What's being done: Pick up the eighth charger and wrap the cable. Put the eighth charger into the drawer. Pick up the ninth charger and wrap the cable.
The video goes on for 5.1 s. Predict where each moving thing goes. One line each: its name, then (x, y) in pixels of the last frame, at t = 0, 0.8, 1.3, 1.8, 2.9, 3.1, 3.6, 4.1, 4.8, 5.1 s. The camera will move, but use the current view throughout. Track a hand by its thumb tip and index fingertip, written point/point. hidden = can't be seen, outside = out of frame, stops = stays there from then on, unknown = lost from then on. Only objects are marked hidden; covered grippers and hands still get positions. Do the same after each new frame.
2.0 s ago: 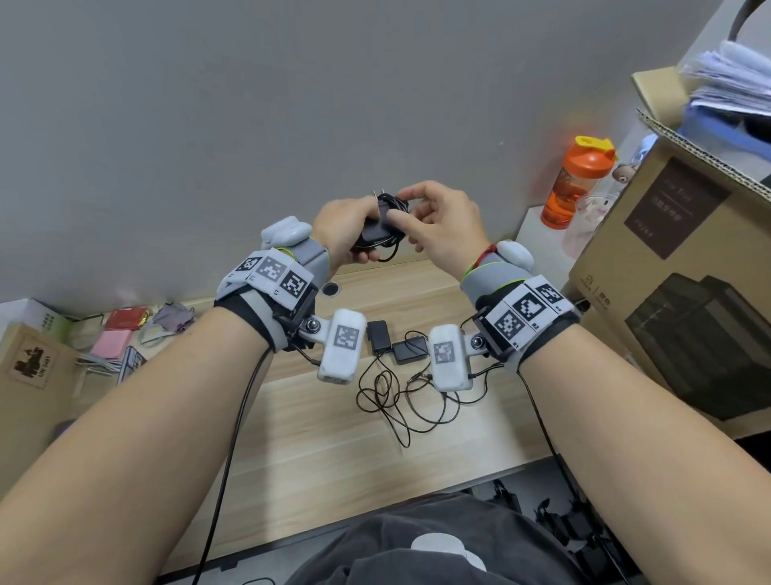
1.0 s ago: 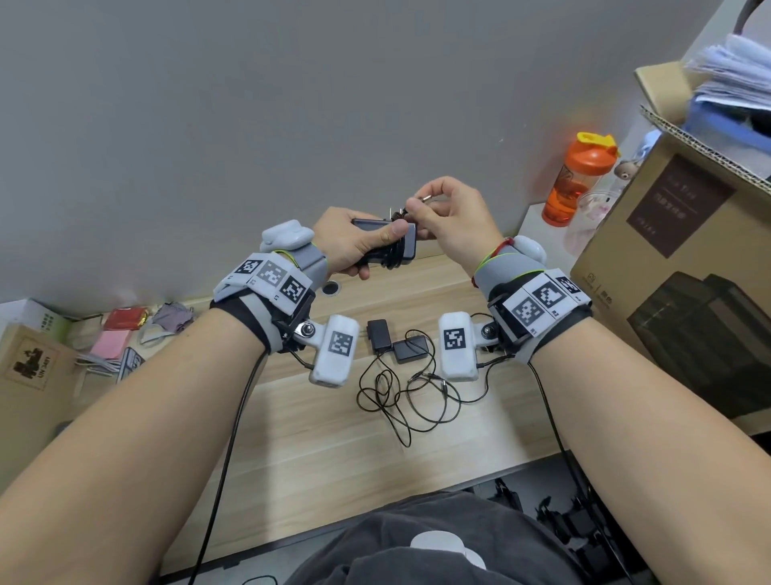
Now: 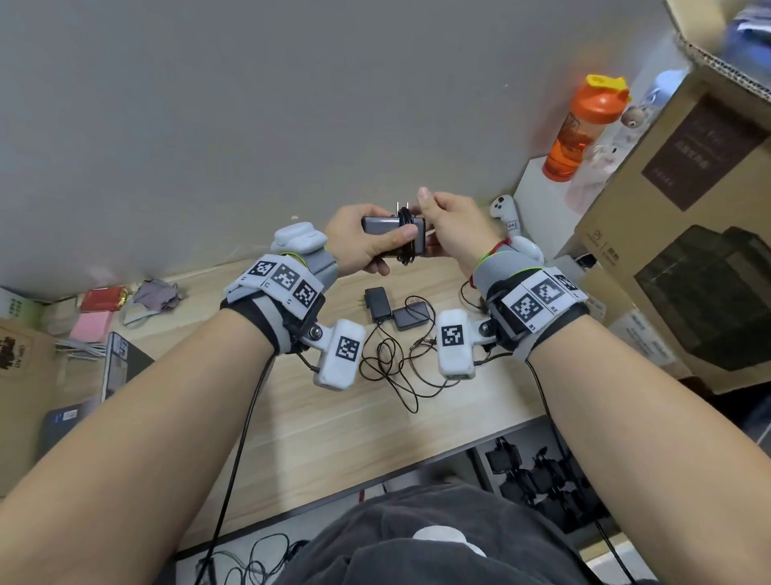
black charger with cable: (395, 234) (434, 295) (535, 367) (576, 464) (533, 447) (531, 446) (534, 448) (558, 461) hidden hidden
left hand: (413, 230)/(396, 226) (445, 317)/(437, 290) (508, 376)/(496, 357) (562, 477)/(548, 444) (515, 476)/(495, 450) (519, 481)/(498, 452) (528, 481)/(505, 457) (532, 442)/(527, 438) (397, 361)/(385, 351) (380, 358)/(368, 346)
right hand: (416, 190)/(408, 213) (438, 289)/(456, 280) (528, 364)/(541, 348) (576, 462)/(574, 445) (538, 441)/(544, 430) (539, 442)/(545, 429) (538, 448)/(550, 436) (537, 428)/(534, 430) (420, 331)/(416, 324) (413, 323)/(409, 303)

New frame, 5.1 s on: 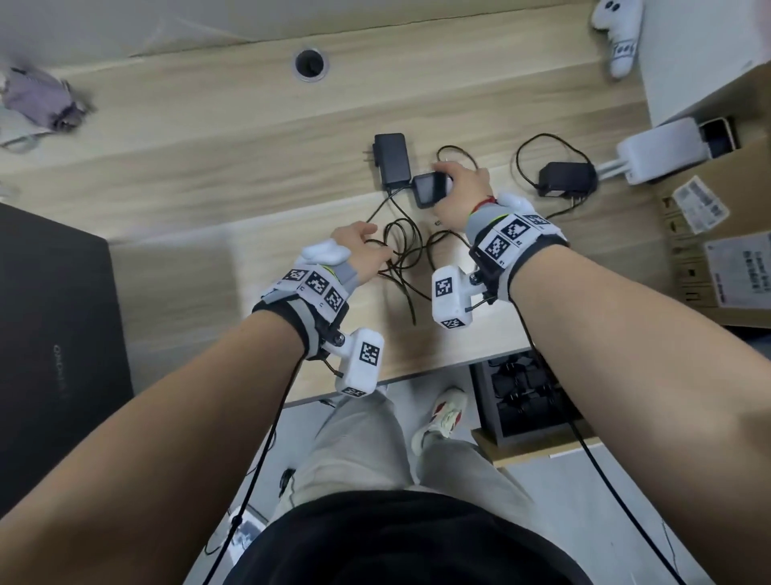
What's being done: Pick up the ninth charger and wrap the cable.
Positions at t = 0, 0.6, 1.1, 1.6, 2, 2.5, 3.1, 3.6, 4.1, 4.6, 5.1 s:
black charger with cable: (431, 188) (435, 179) outside outside outside (278, 3) (373, 65) outside outside outside outside
left hand: (388, 245)/(373, 224) (420, 168)/(392, 152) outside outside unknown
right hand: (441, 199)/(439, 165) (431, 212)/(439, 156) (366, 93)/(365, 77) outside outside outside unknown

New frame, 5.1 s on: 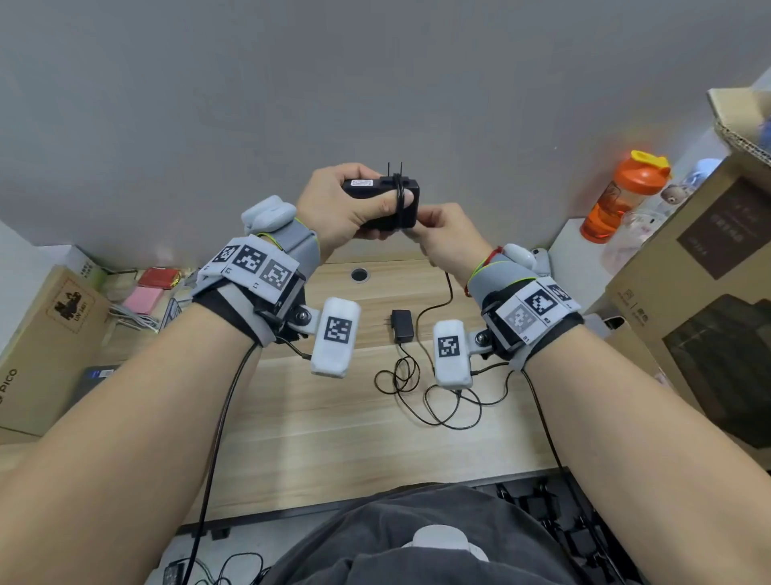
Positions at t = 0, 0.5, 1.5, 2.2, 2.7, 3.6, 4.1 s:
black charger with cable: (384, 203) (364, 208) (385, 199) (365, 218) (396, 222) (354, 210) (358, 217)
left hand: (406, 196)/(387, 193) (389, 203)/(362, 200) (409, 191)/(387, 190) (388, 216)/(364, 209) (416, 224)/(394, 212) (374, 194)/(348, 201) (379, 202)/(371, 188)
right hand: (401, 214)/(395, 232) (387, 223)/(385, 238) (399, 209)/(406, 233) (395, 197)/(394, 211) (416, 179)/(417, 198) (388, 243)/(392, 268) (392, 224)/(382, 220)

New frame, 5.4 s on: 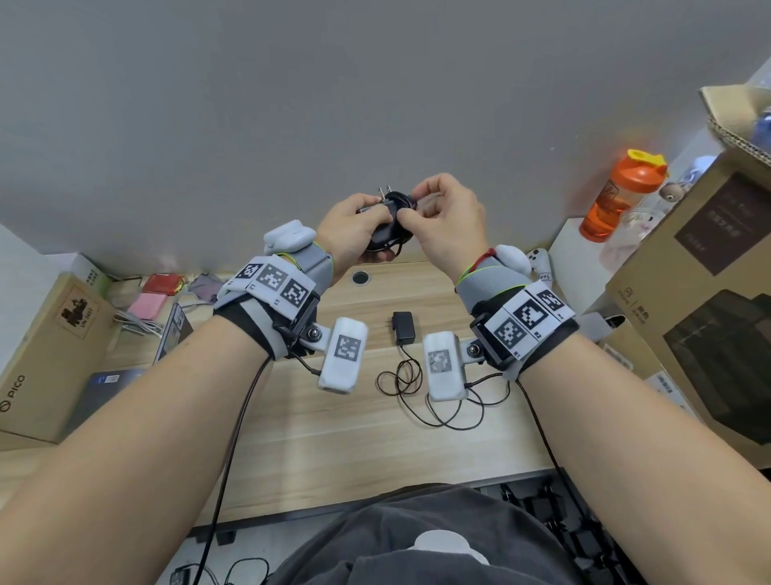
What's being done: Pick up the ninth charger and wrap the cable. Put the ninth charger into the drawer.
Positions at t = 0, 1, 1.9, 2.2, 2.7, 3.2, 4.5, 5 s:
black charger with cable: (387, 222) (391, 241) (432, 287) (471, 323) (523, 374) (592, 488) (582, 498) (582, 502)
left hand: (386, 217)/(391, 210) (416, 236)/(406, 237) (453, 291)/(439, 286) (477, 289)/(477, 318) (523, 380)/(514, 370) (569, 498)/(561, 475) (557, 552)/(544, 508) (553, 547)/(542, 511)
right hand: (404, 211)/(412, 202) (415, 202)/(419, 206) (456, 255)/(450, 273) (481, 307)/(477, 320) (527, 372)/(529, 374) (599, 486)/(601, 476) (590, 518)/(581, 486) (577, 516)/(575, 495)

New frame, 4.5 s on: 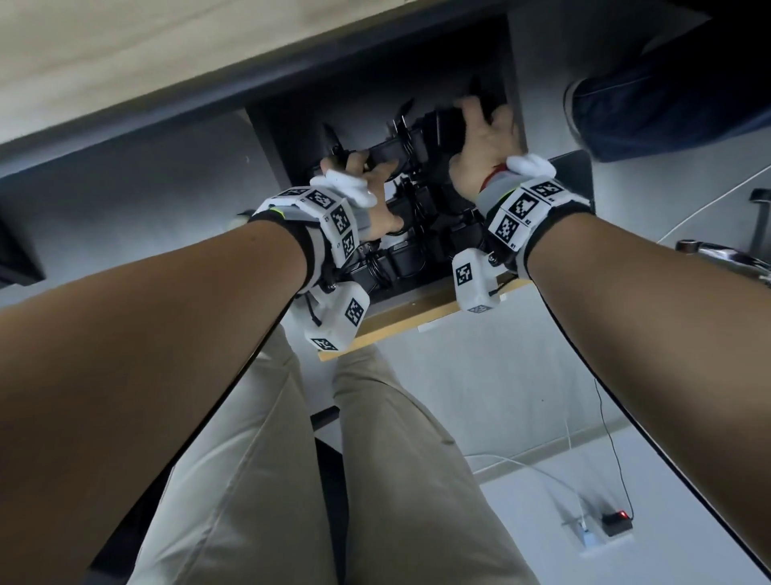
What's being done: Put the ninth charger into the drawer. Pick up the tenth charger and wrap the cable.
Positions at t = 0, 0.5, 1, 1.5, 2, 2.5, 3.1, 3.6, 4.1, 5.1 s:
left hand: (400, 221)/(392, 158) (398, 215)/(392, 164) (412, 190)/(398, 156) (261, 16)/(247, 17) unknown
right hand: (465, 158)/(462, 105) (445, 161)/(449, 125) (444, 163)/(442, 149) (362, 32)/(355, 73) unknown

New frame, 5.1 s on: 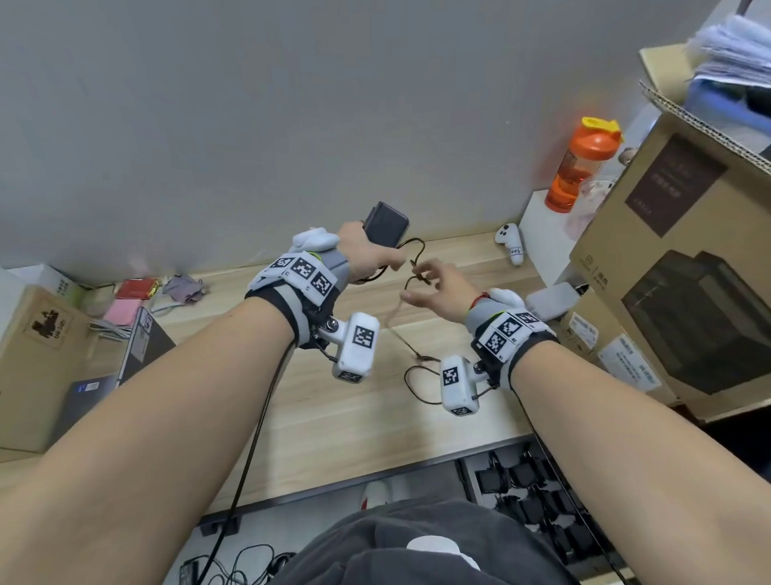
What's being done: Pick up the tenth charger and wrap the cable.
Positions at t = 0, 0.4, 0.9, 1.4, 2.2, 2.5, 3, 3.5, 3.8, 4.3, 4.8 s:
black charger with cable: (384, 226) (379, 205) (373, 250) (362, 240) (389, 228) (395, 217) (383, 227) (387, 225) (380, 226) (385, 244) (405, 223)
left hand: (403, 263)/(382, 254) (408, 236)/(415, 239) (389, 286)/(364, 276) (384, 274)/(360, 268) (418, 259)/(385, 254) (411, 202)/(394, 223) (409, 215)/(386, 238) (408, 217)/(396, 223) (404, 213)/(389, 220) (401, 246)/(392, 236) (421, 225)/(414, 217)
right hand: (400, 295)/(416, 274) (406, 288)/(406, 303) (403, 291)/(397, 282) (417, 260)/(411, 280) (404, 278)/(412, 252) (395, 272)/(380, 261) (405, 218)/(403, 249) (410, 216)/(414, 237) (404, 236)/(408, 257) (409, 208)/(419, 216) (425, 193)/(419, 207)

